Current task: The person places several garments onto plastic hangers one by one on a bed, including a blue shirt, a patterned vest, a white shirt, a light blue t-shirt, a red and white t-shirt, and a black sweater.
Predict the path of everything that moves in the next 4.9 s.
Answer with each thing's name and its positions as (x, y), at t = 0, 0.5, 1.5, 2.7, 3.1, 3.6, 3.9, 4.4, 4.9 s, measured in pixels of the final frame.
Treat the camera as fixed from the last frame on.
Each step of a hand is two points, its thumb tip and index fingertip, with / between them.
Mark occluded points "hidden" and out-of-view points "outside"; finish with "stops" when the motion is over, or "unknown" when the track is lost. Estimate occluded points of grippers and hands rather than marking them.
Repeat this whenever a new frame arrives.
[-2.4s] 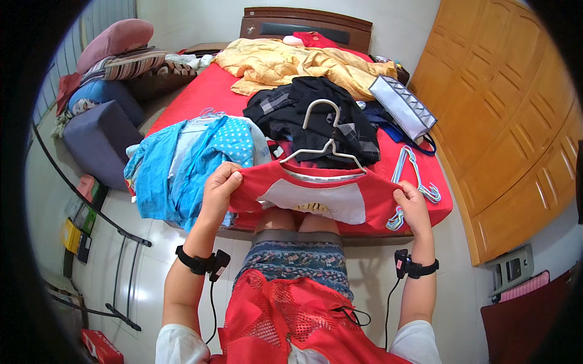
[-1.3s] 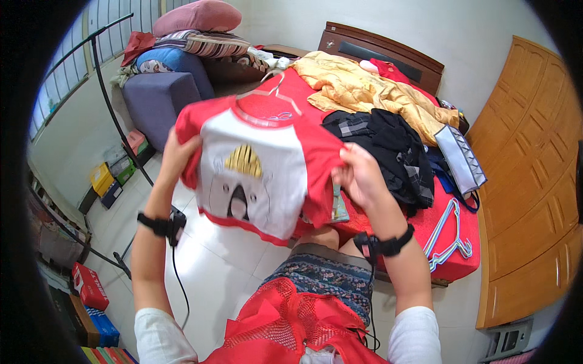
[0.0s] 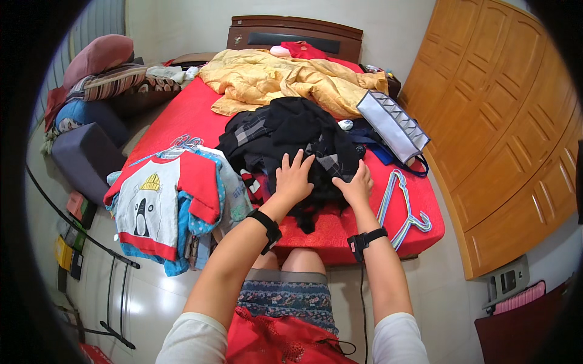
black sweater with plaid collar: (301, 150) (306, 153) (318, 169) (310, 163) (323, 173) (307, 184) (310, 205) (299, 231) (301, 256)
left hand: (310, 186)/(311, 155) (309, 191)/(311, 169) (310, 224)/(313, 205) (304, 222)/(312, 196) (306, 202)/(300, 197) (263, 210)/(263, 216) (236, 200)/(236, 211) (214, 205)/(217, 213) (217, 193)/(223, 207)
right hand: (337, 178)/(362, 162) (341, 186)/(348, 181) (319, 233)/(332, 209) (349, 192)/(354, 188) (363, 202)/(373, 190) (344, 202)/(344, 194) (366, 246)/(368, 229) (353, 261)/(348, 247) (369, 235)/(354, 236)

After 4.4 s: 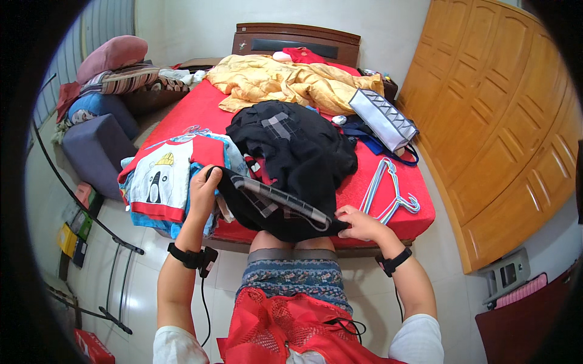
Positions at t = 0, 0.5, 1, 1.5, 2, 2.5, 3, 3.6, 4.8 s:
black sweater with plaid collar: (287, 196) (288, 218) (299, 224) (302, 230) (304, 231) (307, 230) (304, 232) (305, 231) (299, 232)
light blue plastic hanger: (384, 195) (384, 195) (384, 195) (384, 195) (384, 195) (384, 195) (389, 202) (391, 201) (351, 170)
left hand: (217, 168)/(219, 178) (220, 161)/(224, 174) (245, 183)/(251, 193) (252, 196)/(257, 201) (257, 205)/(262, 208) (260, 205)/(265, 210) (258, 206)/(263, 212) (260, 207)/(264, 214) (249, 210)/(248, 205)
right hand: (337, 231)/(333, 218) (349, 201)/(337, 205) (361, 193)/(353, 200) (388, 208)/(390, 209) (380, 205)/(393, 200) (371, 214)/(395, 211) (383, 223)/(400, 212) (398, 217)/(405, 213) (384, 197)/(382, 189)

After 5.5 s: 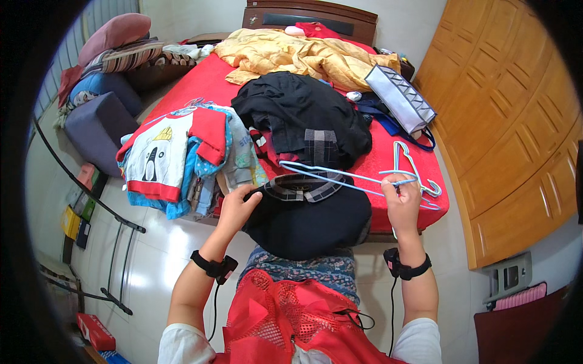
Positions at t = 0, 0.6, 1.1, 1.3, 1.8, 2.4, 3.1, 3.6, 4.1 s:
light blue plastic hanger: (364, 184) (356, 190) (351, 193) (342, 195) (319, 200) (319, 199) (307, 190) (299, 184) (304, 193)
left hand: (258, 195)/(255, 191) (253, 198)/(253, 191) (251, 199)/(253, 191) (255, 201)/(252, 194) (286, 206)/(282, 198) (264, 206)/(253, 202) (268, 199)/(258, 198) (252, 192)/(245, 198) (243, 199)/(239, 193)
right hand: (387, 183)/(388, 185) (378, 187)/(380, 188) (365, 186)/(368, 188) (358, 184)/(361, 186) (307, 195)/(312, 195) (310, 190)/(312, 187) (299, 227)/(303, 212) (351, 221)/(358, 214) (385, 214)/(392, 209)

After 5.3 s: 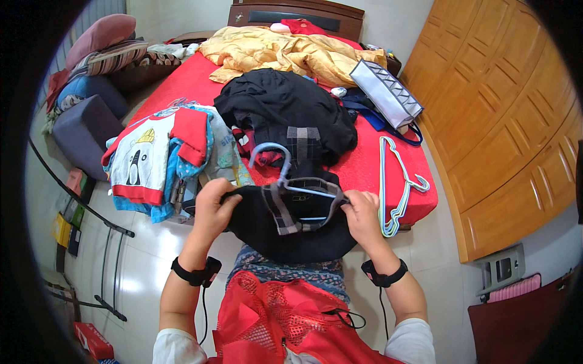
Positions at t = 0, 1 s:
light blue plastic hanger: (287, 192) (312, 185)
left hand: (239, 200)/(231, 194) (187, 188)/(187, 180)
right hand: (343, 206)/(343, 197) (353, 201)/(351, 192)

